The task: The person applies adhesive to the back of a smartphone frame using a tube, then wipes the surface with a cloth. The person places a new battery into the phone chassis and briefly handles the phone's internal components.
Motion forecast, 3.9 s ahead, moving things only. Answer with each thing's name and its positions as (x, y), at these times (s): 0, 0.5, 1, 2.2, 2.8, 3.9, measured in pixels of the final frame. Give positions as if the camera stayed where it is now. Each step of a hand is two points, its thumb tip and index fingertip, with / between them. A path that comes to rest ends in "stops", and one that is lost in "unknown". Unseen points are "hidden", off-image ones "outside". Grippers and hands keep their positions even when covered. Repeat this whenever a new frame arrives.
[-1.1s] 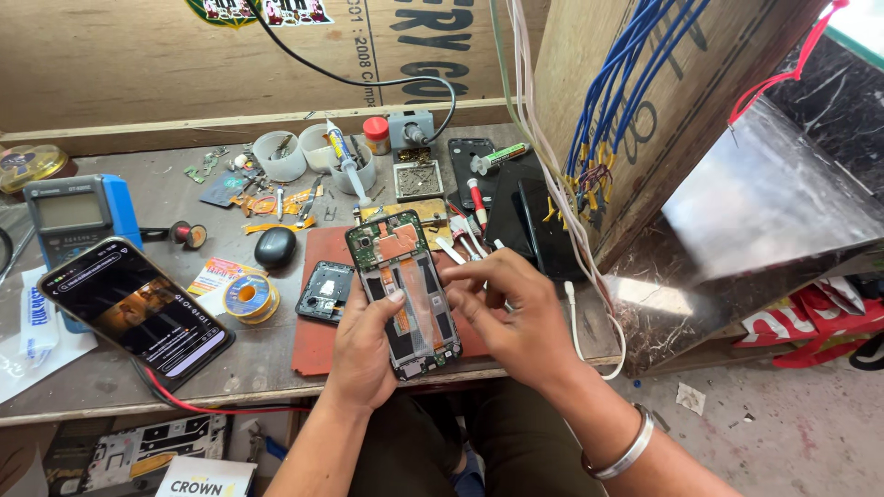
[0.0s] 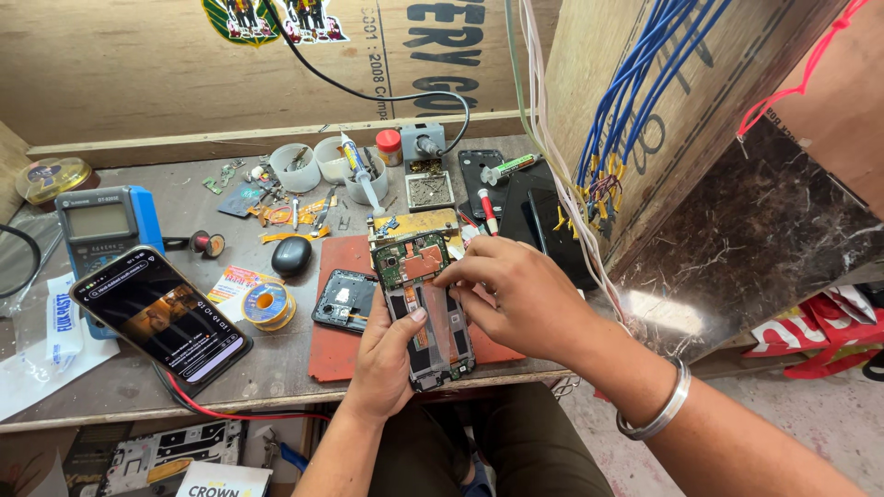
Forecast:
left hand: (420, 313)/(419, 268) (424, 317)/(425, 272) (422, 316)/(422, 270) (412, 307)/(418, 272) (399, 294)/(425, 274) (380, 303)/(428, 284)
right hand: (457, 296)/(446, 287) (459, 323)/(449, 310) (446, 331)/(443, 313) (426, 332)/(443, 310) (415, 353)/(431, 311) (431, 380)/(429, 312)

